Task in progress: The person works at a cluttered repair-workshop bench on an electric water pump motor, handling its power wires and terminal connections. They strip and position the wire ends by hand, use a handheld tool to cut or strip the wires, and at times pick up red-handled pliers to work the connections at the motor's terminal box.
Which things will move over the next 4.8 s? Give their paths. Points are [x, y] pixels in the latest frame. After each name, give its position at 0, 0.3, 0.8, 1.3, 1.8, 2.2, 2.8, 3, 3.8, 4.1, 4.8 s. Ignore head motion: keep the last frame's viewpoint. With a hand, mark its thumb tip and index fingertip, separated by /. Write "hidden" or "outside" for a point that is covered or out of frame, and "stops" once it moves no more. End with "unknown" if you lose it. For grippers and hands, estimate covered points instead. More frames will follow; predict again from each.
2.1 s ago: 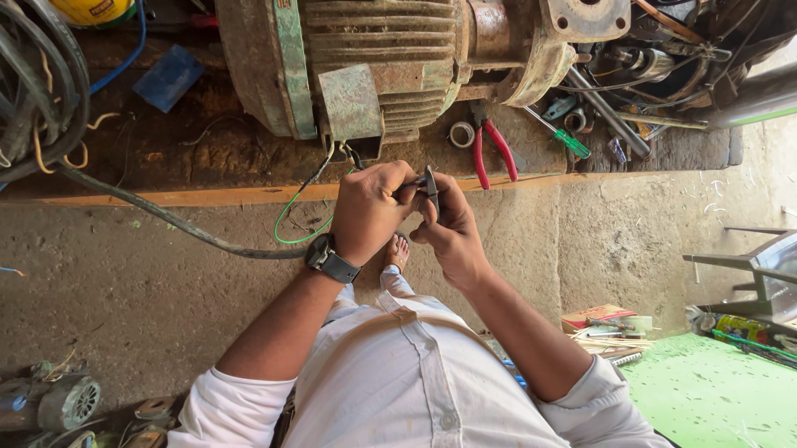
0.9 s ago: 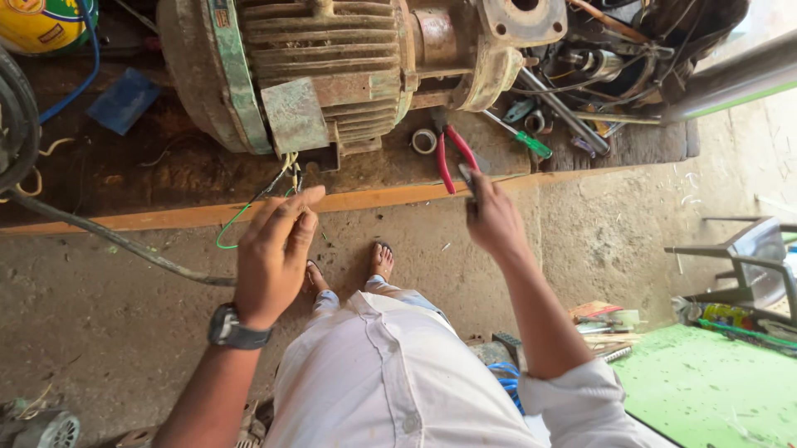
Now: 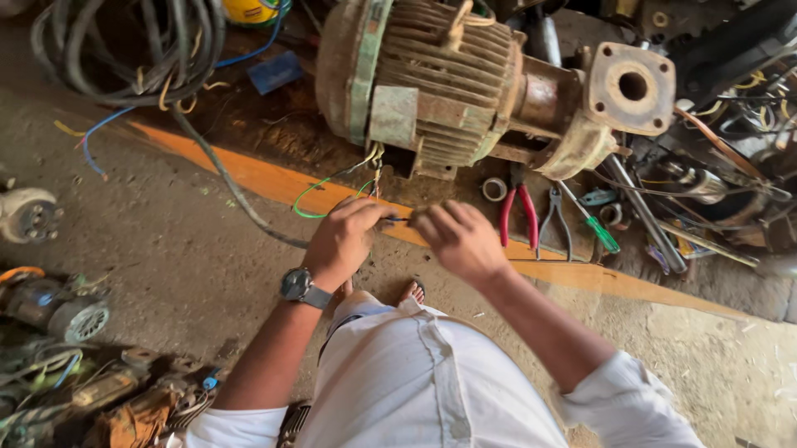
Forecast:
grey power cable with coloured wire ends: [309, 243] [299, 244] [271, 234] [239, 220] [214, 220] [227, 224] [233, 215] stops
left hand: [377, 222]/[391, 208] [369, 214]/[375, 207] [343, 206]/[342, 197] [320, 211]/[326, 199] [317, 190]/[324, 184] [328, 181]/[327, 179] [344, 175]/[345, 171] [348, 176]/[350, 173] [346, 168]/[346, 163] stops
right hand: [422, 235]/[412, 217] [484, 217]/[481, 223] [405, 222]/[403, 216] [352, 170]/[354, 181] [346, 189]/[345, 193] [351, 190]/[351, 193] [354, 188]/[355, 189] [363, 183]/[368, 172] [349, 169]/[357, 172] [350, 166]/[356, 169] [364, 180]/[367, 193]

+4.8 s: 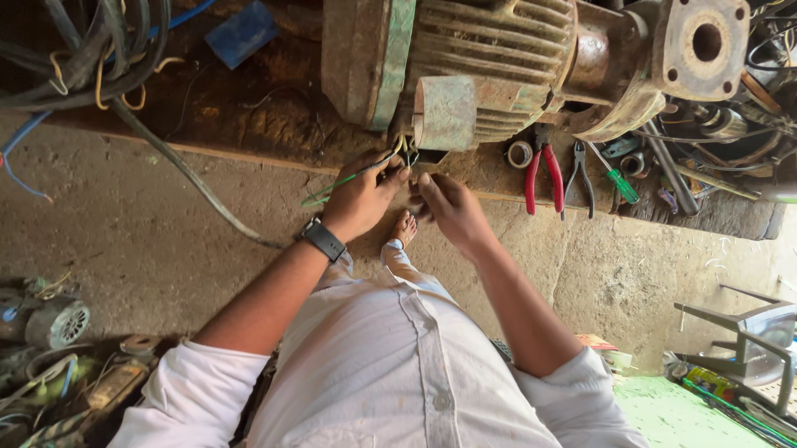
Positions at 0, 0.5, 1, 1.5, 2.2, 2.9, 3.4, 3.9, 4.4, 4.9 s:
right hand: [421, 184]/[422, 195] [423, 196]/[419, 166] [415, 185]/[418, 180] [433, 183]/[423, 184] [421, 172]/[418, 185] [412, 184]/[419, 175] [432, 179]/[428, 171] [421, 182]/[427, 187] [429, 202]/[432, 194] [416, 189]/[412, 184]

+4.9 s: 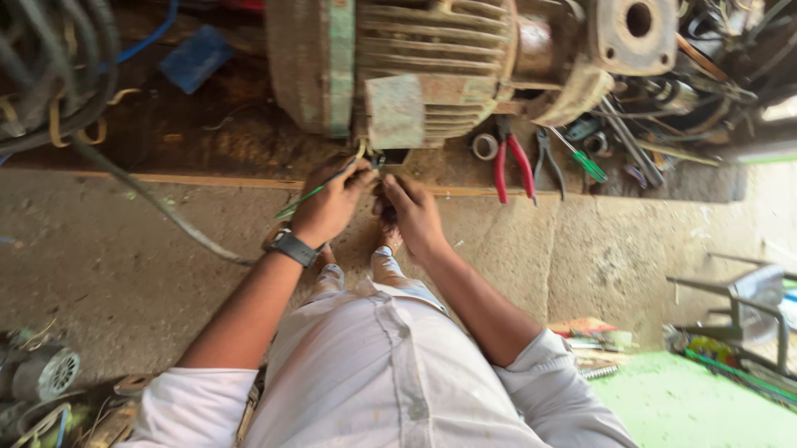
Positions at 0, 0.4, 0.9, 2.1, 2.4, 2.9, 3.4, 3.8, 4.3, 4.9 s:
red-handled pliers: [511, 157] [511, 157] [511, 157] [511, 157] [511, 157] [511, 157] [516, 161] [538, 163] [482, 200] [445, 190]
grey power cable with coloured wire ends: [257, 261] [249, 266] [239, 267] [254, 263] [252, 263] [267, 268] [285, 274] [323, 260] [342, 252] [342, 241]
left hand: [371, 174]/[367, 168] [370, 176]/[363, 171] [367, 177]/[361, 174] [372, 174]/[365, 170] [369, 174]/[363, 171] [370, 177]/[363, 178] [373, 183]/[369, 186] [393, 169]/[388, 176] [394, 160]/[392, 166] [392, 157]/[385, 164]
right hand: [383, 187]/[379, 182] [392, 197]/[394, 171] [385, 189]/[388, 188] [381, 173]/[384, 182] [385, 187]/[399, 181] [377, 190]/[377, 192] [495, 191]/[519, 172] [552, 175]/[553, 179] [481, 216]/[485, 203] [452, 215]/[461, 193]

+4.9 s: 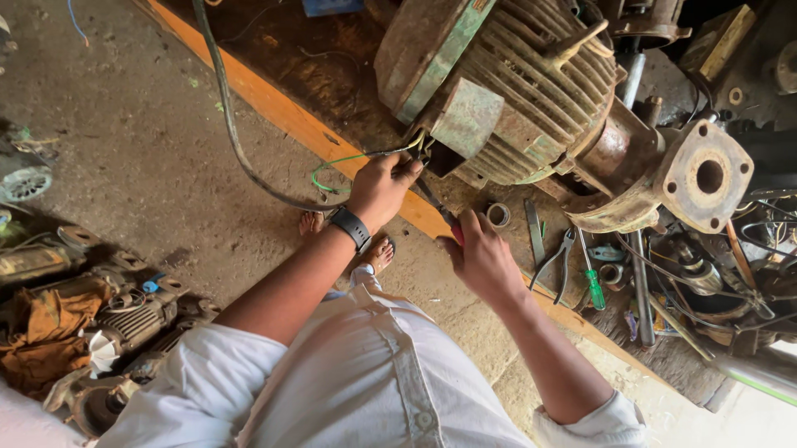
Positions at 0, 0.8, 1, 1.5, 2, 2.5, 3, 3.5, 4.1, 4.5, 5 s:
red-handled pliers: [446, 215] [436, 210] [441, 226] [434, 223] [433, 213] [429, 234] [440, 214] [432, 209] [457, 248] [502, 276] [451, 248]
left hand: [420, 163]/[410, 168] [415, 160]/[406, 163] [411, 159]/[404, 165] [413, 160]/[402, 164] [411, 160]/[401, 161] [408, 163]/[402, 165] [410, 161]/[403, 158] [409, 160]/[400, 161] [403, 164]/[395, 161] [416, 201]/[407, 200] [400, 198]/[393, 193]
right hand: [438, 244]/[458, 230] [438, 230]/[450, 223] [441, 230]/[434, 238] [434, 250]/[441, 230] [436, 233]/[448, 220] [440, 239]/[425, 248] [439, 240]/[451, 232] [429, 231]/[445, 226] [458, 268]/[450, 262] [492, 289]/[488, 272] [446, 268]/[446, 257]

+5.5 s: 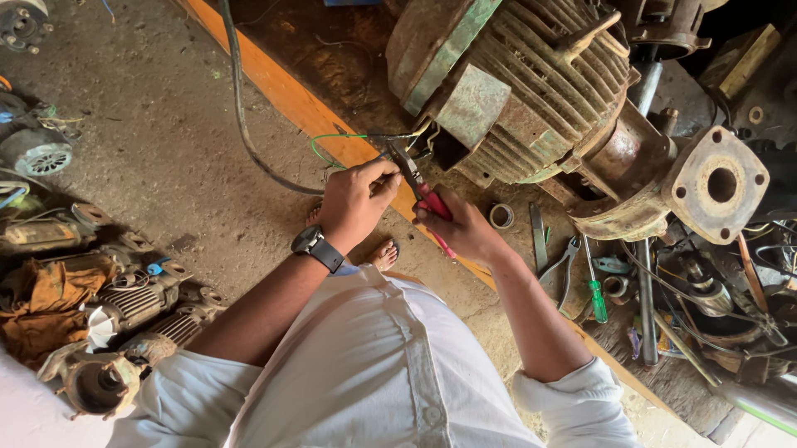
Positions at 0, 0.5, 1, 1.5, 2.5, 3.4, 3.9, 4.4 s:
red-handled pliers: [423, 194] [415, 191] [413, 201] [524, 272] [554, 250] [554, 269] stops
roll of black electrical tape: [501, 215] [501, 215] [501, 215] [501, 215] [501, 215] [501, 215] [501, 215] [486, 225]
grey power cable with coloured wire ends: [314, 192] [315, 198] [303, 204] [300, 201] [303, 187] [263, 183] [265, 190] [296, 196]
left hand: [398, 176]/[395, 172] [396, 180]/[393, 176] [381, 182]/[391, 173] [383, 186]/[372, 186] [250, 105]/[253, 102] [393, 178]/[384, 154] [385, 157]/[376, 151] [392, 146]/[383, 153]
right hand: [419, 213]/[422, 207] [403, 214]/[415, 226] [412, 224]/[416, 219] [515, 292]/[527, 273] [512, 266]/[531, 253] [439, 252]/[455, 237] [461, 242]/[483, 224] [476, 234]/[488, 224]

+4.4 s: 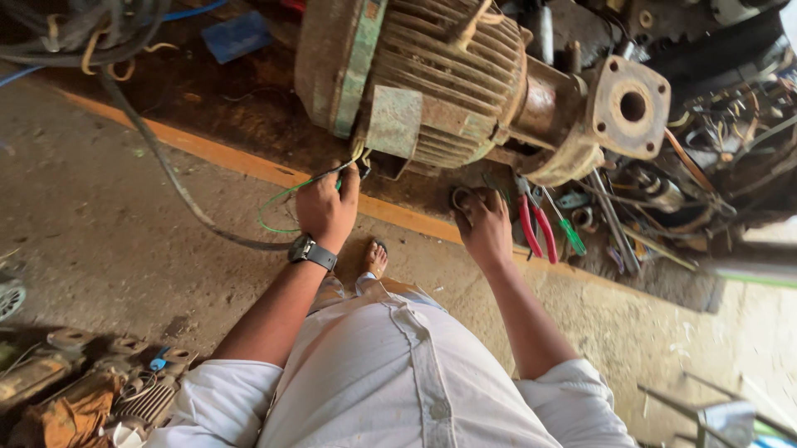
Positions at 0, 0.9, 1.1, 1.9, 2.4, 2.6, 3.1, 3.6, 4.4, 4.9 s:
roll of black electrical tape: [461, 199] [409, 207] [409, 225] [388, 181] [372, 179] [374, 181] [335, 171] [355, 172] [370, 176] [346, 176]
grey power cable with coloured wire ends: [284, 245] [321, 234] [321, 234] [288, 240] [282, 235] [284, 236] [291, 237] [299, 241] [286, 240] [297, 240]
left hand: [352, 166]/[347, 174] [398, 214]/[389, 205] [398, 217]/[395, 220] [353, 183]/[342, 181] [357, 183]/[351, 176] [354, 184]/[351, 179] [357, 196]/[354, 190] [352, 174]/[349, 184] [347, 181]/[340, 177] [355, 192]/[348, 187]
right hand: [456, 212]/[463, 199] [423, 229]/[419, 212] [419, 242]/[418, 226] [385, 188]/[386, 175] [374, 188]/[378, 174] [379, 192]/[381, 180] [340, 183]/[339, 167] [372, 182]/[370, 167] [376, 179]/[379, 176] [352, 178]/[340, 160]

